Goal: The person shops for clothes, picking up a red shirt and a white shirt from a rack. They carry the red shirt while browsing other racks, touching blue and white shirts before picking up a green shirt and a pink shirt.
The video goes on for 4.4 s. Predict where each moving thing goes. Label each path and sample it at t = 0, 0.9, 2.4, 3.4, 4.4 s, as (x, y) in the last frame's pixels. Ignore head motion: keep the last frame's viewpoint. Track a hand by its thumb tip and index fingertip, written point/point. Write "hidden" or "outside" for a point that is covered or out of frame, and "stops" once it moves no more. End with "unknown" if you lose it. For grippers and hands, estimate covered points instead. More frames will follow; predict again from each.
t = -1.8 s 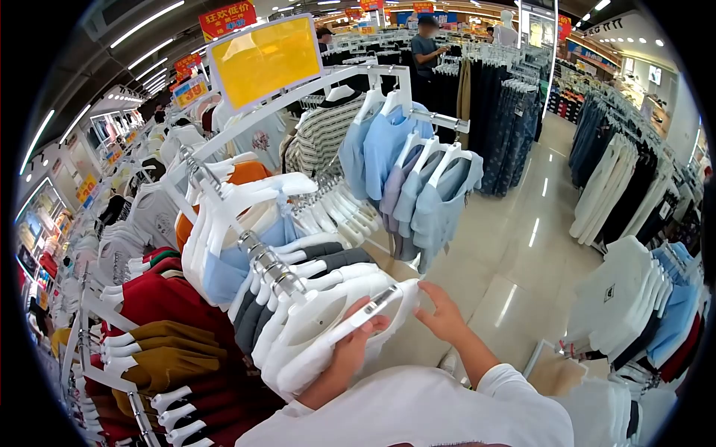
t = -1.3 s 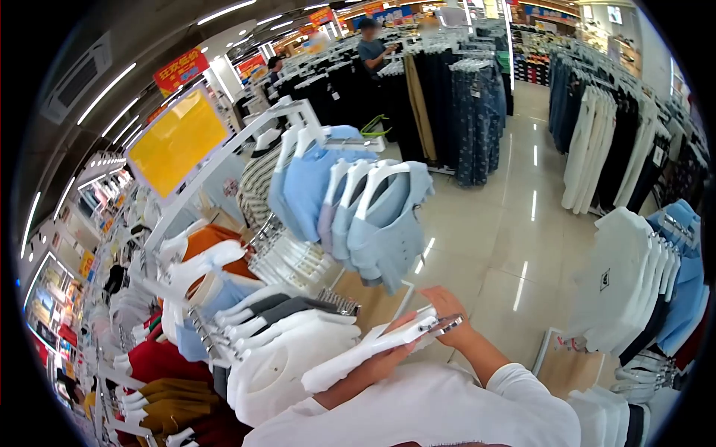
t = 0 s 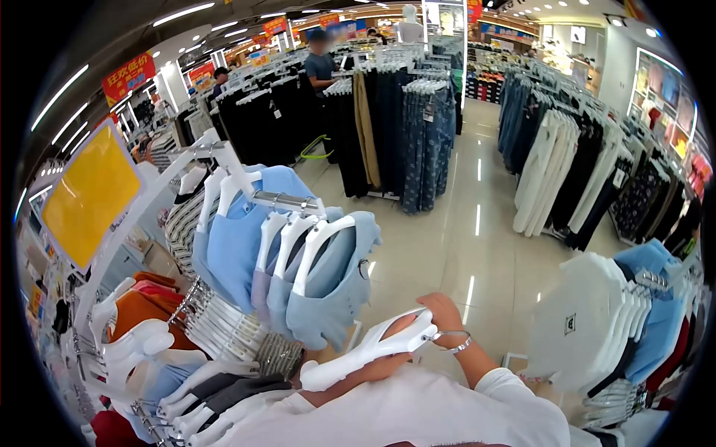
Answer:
plain white T-shirt on hanger: (364, 356) (326, 329) (356, 291) (330, 277) (332, 292)
light blue T-shirt on hanger: (331, 288) (331, 288) (386, 234) (427, 274) (400, 348)
left hand: (409, 347)/(413, 317) (352, 297)/(346, 282) (357, 247)/(350, 246) (316, 253)/(327, 248) (387, 353)/(391, 363)
right hand: (419, 319)/(420, 302) (362, 237)/(354, 217) (389, 205)/(386, 200) (435, 248)/(437, 243) (415, 299)/(412, 297)

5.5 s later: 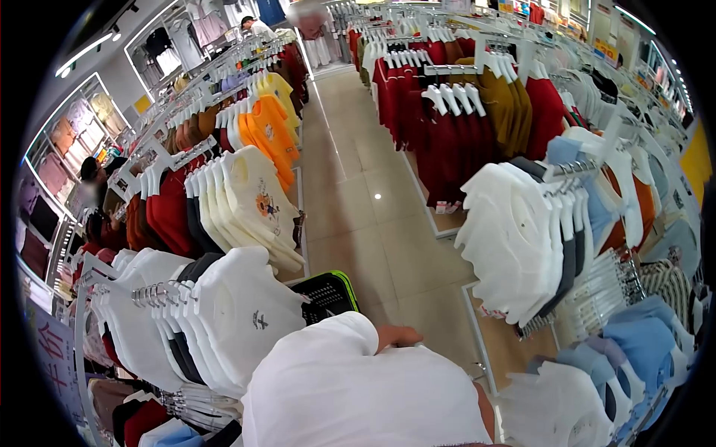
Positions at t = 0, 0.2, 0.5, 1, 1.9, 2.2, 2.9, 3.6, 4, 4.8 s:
light blue T-shirt on hanger: (416, 351) (408, 341) (404, 346) (403, 323) (412, 292) (397, 267) (374, 245) (389, 214) (406, 192) (422, 172)
maroon T-shirt on hanger: (441, 162) (441, 162) (441, 162) (441, 162) (441, 162) (441, 162) (441, 162) (441, 162) (441, 162) (428, 125)
left hand: (423, 340)/(414, 342) (402, 334)/(399, 332) (384, 339)/(385, 336) (384, 307)/(379, 318) (396, 255)/(388, 267) (372, 230)/(369, 242) (347, 217)/(345, 228) (380, 177)/(373, 185) (409, 140)/(410, 144) (421, 88)/(431, 92)
right hand: (459, 374)/(459, 374) (451, 367)/(452, 366) (438, 353)/(439, 351) (443, 314)/(442, 314) (443, 283)/(443, 285) (419, 247)/(420, 249) (394, 212)/(395, 214) (412, 190)/(414, 197) (413, 161)/(418, 169) (424, 133)/(429, 137)

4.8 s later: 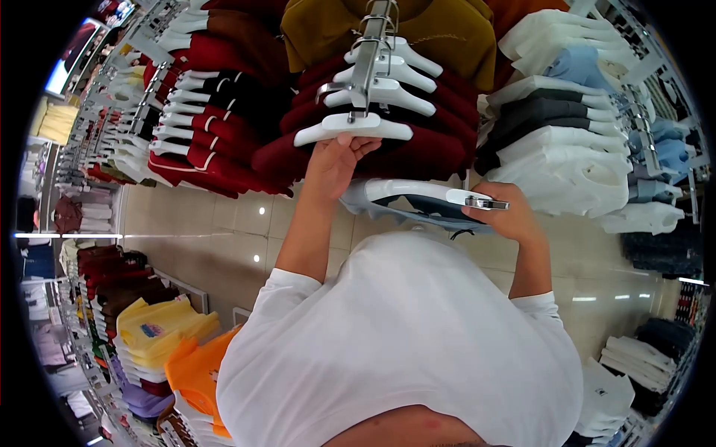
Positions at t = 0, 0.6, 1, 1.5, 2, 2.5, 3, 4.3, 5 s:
light blue T-shirt on hanger: (414, 206) (392, 190) (365, 176) (362, 175) (283, 162) stops
maroon T-shirt on hanger: (358, 156) (254, 230) (247, 286) (258, 281) (235, 283) (223, 297) (220, 303) (186, 200) (147, 213)
left hand: (342, 135)/(360, 122) (210, 246)/(213, 221) (208, 291)/(204, 273) (211, 289)/(212, 272) (205, 289)/(205, 274) (194, 300)/(197, 285) (195, 304)/(197, 291) (139, 209)/(154, 196) (120, 216)/(132, 203)
right hand: (469, 211)/(475, 204) (437, 159)/(437, 145) (395, 129)/(397, 127) (398, 117)/(398, 97) (341, 81)/(343, 51) (346, 74)/(344, 50) (355, 68)/(350, 48) (413, 67)/(425, 56) (171, 134)/(171, 118)

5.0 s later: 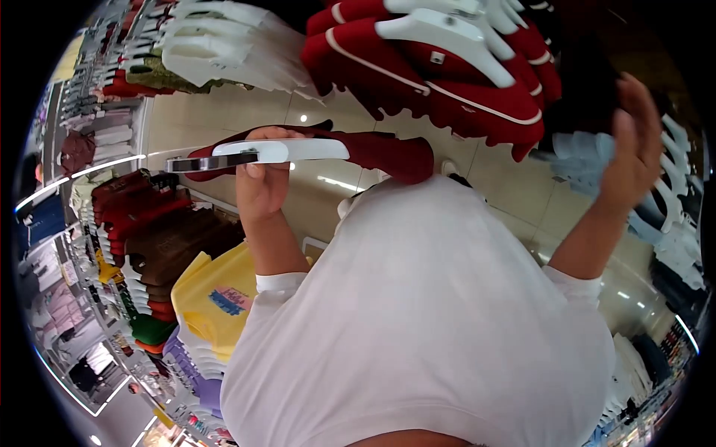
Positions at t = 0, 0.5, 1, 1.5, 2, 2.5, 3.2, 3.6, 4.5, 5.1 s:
maroon T-shirt on hanger: (319, 154) (249, 173) (277, 150) (426, 109) (444, 92) (438, 95) stops
red polo with white trim on hanger: (425, 89) (418, 79) (464, 120) (546, 228) (536, 221) (480, 194) (465, 196) (463, 190) (456, 183) (457, 181)
left hand: (251, 169)/(279, 129) (227, 177)/(242, 154) (253, 151)/(281, 122) (434, 54)/(459, 51) (426, 37)/(454, 44) (468, 185)/(464, 171) (471, 219)/(469, 208) (467, 220)/(463, 205) (455, 219)/(447, 200) (453, 214)/(449, 200)
right hand: (623, 110)/(632, 84) (445, 39)/(462, 37) (516, 122)/(528, 124) (597, 259)/(593, 265) (582, 249)/(581, 247) (518, 221)/(521, 206) (539, 190)/(530, 161) unknown

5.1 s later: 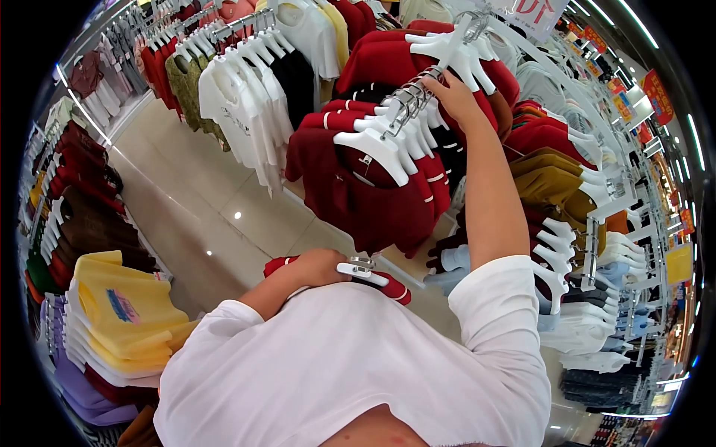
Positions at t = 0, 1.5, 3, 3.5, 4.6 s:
right hand: (425, 80)/(430, 77) (435, 80)/(435, 76) (441, 88)/(436, 76) (425, 92)/(422, 84) (408, 99)/(409, 85)

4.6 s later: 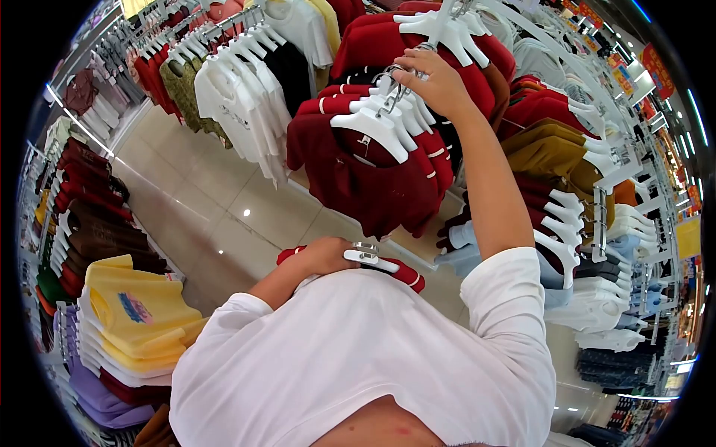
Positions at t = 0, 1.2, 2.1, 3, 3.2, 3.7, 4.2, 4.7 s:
red polo with white trim on hanger: (364, 264) (338, 268) (238, 248) (195, 233) (192, 214) (201, 169) (214, 155) (200, 134)
left hand: (355, 266)/(356, 256) (336, 272)/(331, 266) (236, 252)/(240, 248) (191, 237)/(192, 238) (185, 220)/(187, 220) (196, 172)/(197, 173) (205, 160)/(209, 158) (190, 136)/(196, 134)
right hand: (399, 75)/(399, 62) (363, 78)/(356, 70) (365, 63)/(372, 57) (208, 198)/(211, 190) (212, 127)/(215, 112) (220, 83)/(231, 71) (219, 78)/(230, 78) (214, 83)/(225, 83)

